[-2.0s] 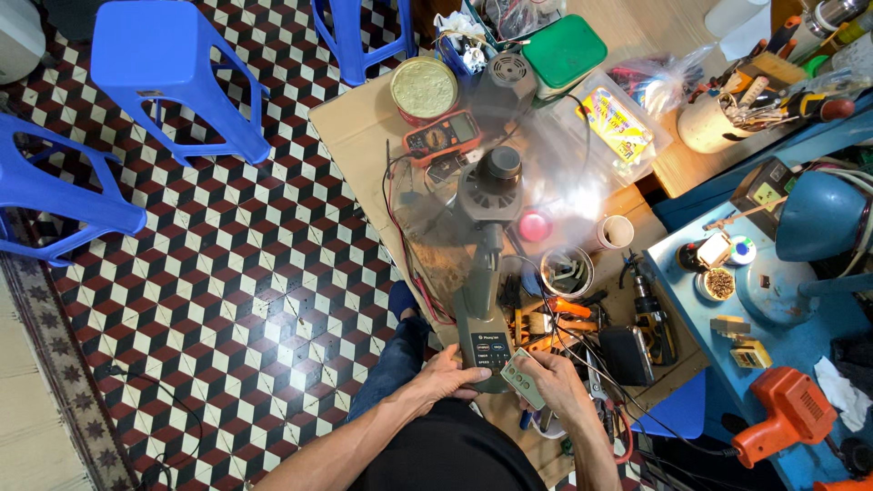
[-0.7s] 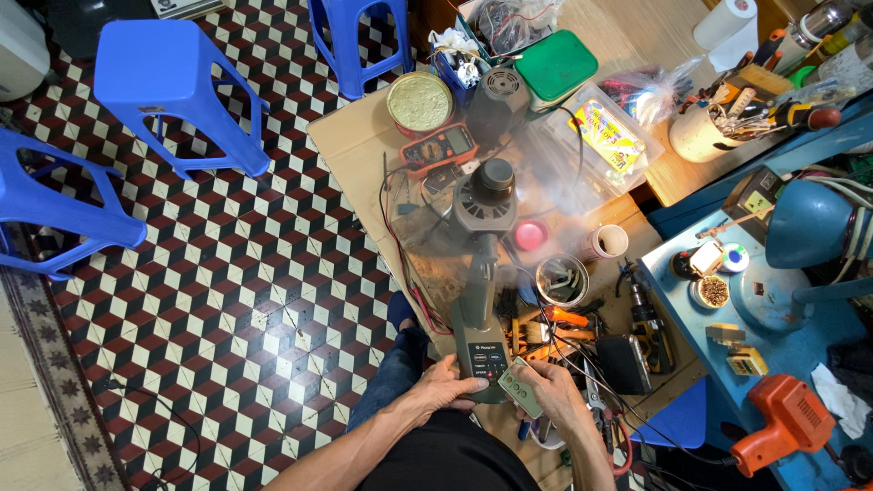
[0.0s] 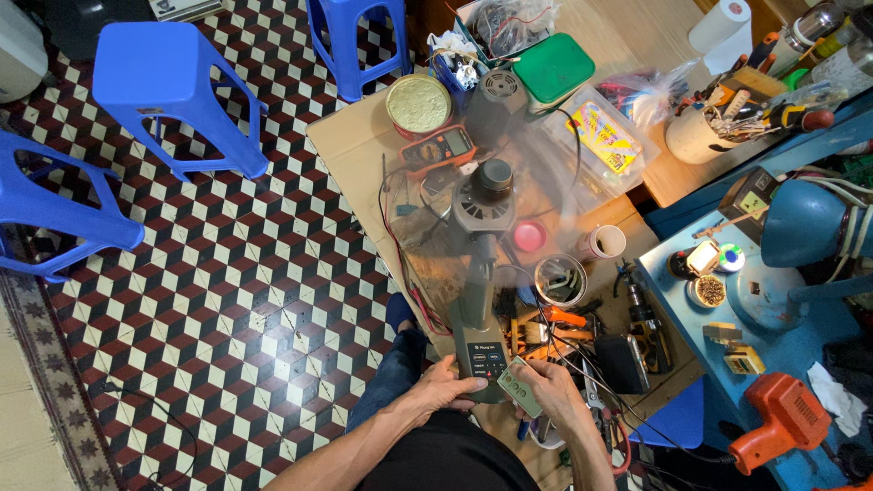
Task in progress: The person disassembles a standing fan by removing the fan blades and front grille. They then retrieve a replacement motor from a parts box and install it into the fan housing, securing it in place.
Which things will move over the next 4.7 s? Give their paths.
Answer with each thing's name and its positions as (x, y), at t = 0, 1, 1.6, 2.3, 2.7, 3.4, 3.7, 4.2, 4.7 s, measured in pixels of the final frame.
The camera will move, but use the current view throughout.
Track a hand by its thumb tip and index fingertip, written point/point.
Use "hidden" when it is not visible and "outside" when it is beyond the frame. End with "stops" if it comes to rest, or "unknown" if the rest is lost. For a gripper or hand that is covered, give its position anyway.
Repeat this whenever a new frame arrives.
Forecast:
left hand: (482, 382)/(457, 355) (486, 385)/(461, 358) (486, 385)/(456, 359) (487, 384)/(458, 358) (488, 385)/(460, 359) (489, 382)/(474, 361) stops

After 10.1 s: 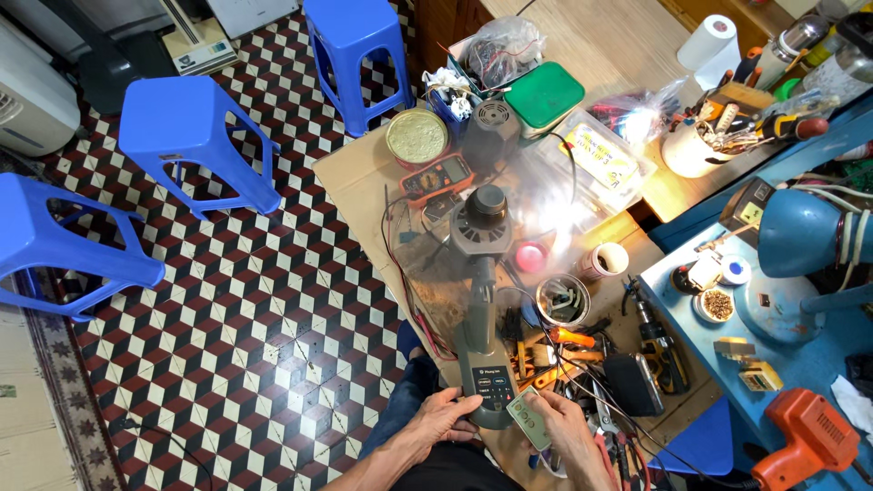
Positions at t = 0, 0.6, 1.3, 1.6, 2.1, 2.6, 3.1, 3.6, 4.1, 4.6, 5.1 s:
small grey-green remote control: (531, 419) (530, 418) (533, 426) (531, 432) (603, 451) (571, 441) (573, 440) (564, 443) hidden hidden hidden
left hand: (478, 396)/(477, 399) (479, 398)/(476, 399) (478, 409)/(475, 407) (477, 408)/(476, 407) (474, 411)/(476, 413) (475, 410)/(476, 412) (475, 415)/(474, 412) (426, 401)/(421, 396) (271, 354)/(286, 367) (269, 251)/(286, 253) (365, 169)/(372, 157)
right hand: (531, 395)/(522, 404) (529, 394)/(520, 401) (517, 411)/(517, 409) (516, 420)/(514, 415) (597, 436)/(597, 430) (562, 420)/(555, 423) (568, 426)/(564, 424) (561, 438)/(588, 432) (536, 410)/(553, 399) (480, 343)/(504, 330) (527, 314)/(554, 310)

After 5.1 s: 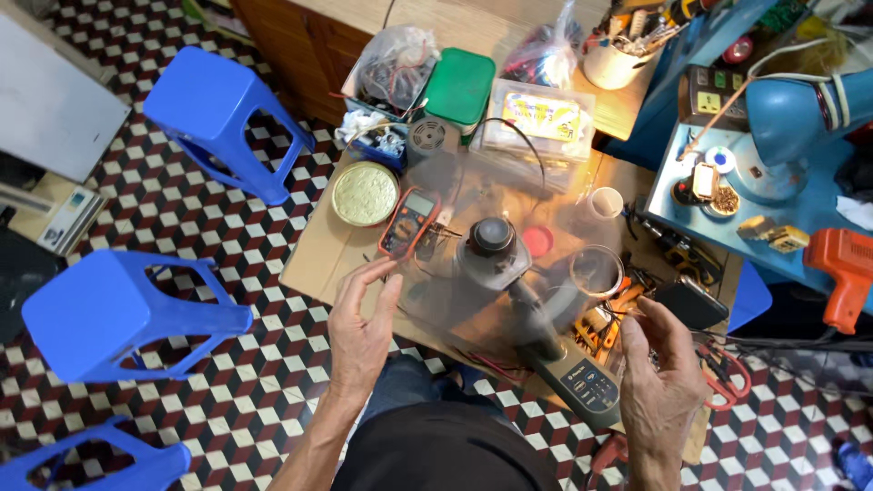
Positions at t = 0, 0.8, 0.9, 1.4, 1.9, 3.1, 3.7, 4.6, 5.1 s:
translucent three-blade fan propeller: (491, 243) (491, 243) (491, 243) (491, 243) (491, 243) (482, 245) (483, 247) (474, 252) (476, 258)
round black blade cap: (492, 235) (492, 235) (492, 235) (492, 235) (492, 235) (485, 239) (486, 242) (474, 246) (477, 252)
left hand: (396, 283)/(391, 265) (413, 190)/(424, 186) (417, 187)/(432, 187) (439, 217)/(450, 210) (435, 224)/(443, 198) (467, 260)/(477, 217) (464, 259)/(481, 215) (460, 272)/(481, 226) (465, 275)/(483, 234)
right hand: (629, 323)/(646, 302) (565, 363)/(588, 356) (564, 366)/(584, 360) (552, 366)/(574, 363) (537, 346)/(561, 342) (474, 248)/(498, 223) (473, 247)/(498, 223) (467, 255)/(493, 226) (467, 262)/(497, 238)

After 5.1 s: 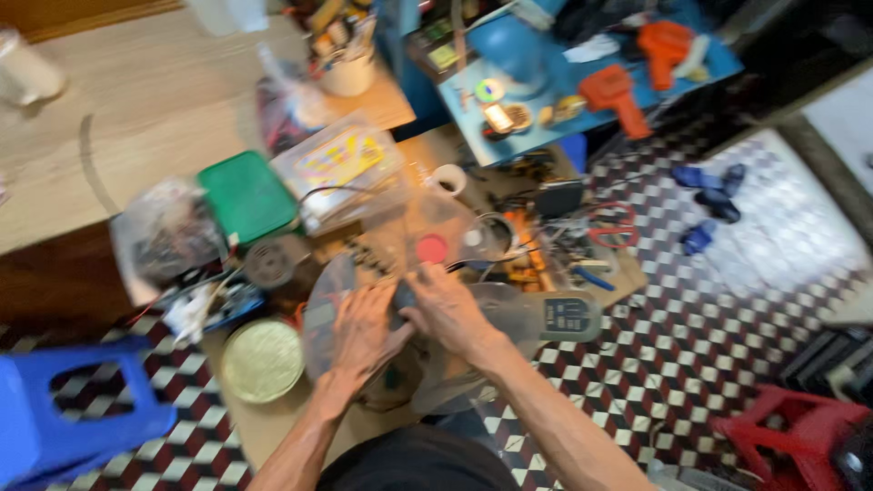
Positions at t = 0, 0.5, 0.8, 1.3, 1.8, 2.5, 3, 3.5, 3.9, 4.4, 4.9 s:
translucent three-blade fan propeller: (405, 304) (410, 292) (411, 290) (410, 291) (408, 293) (403, 291) (400, 284) (394, 281) (412, 286) stops
round black blade cap: (402, 300) (409, 287) (404, 285) (408, 286) (405, 288) (401, 285) (275, 247) (267, 251) stops
left hand: (413, 325)/(394, 283) (405, 311)/(388, 283) (422, 312)/(387, 281) (420, 310)/(385, 281) (408, 309)/(387, 278) (407, 301)/(387, 278) (401, 294)/(385, 274) (400, 282)/(395, 267) (407, 284)/(403, 279) (398, 280)/(399, 289) (399, 279)/(398, 285)
right hand: (406, 316)/(410, 279) (388, 293)/(420, 277) (409, 282)/(416, 256) (405, 292)/(410, 248) (390, 296)/(400, 260) (390, 297)/(385, 257) (266, 267)/(243, 227) (302, 238)/(303, 209) (466, 293)/(479, 299) (521, 268)/(541, 263) (514, 283)/(511, 281)

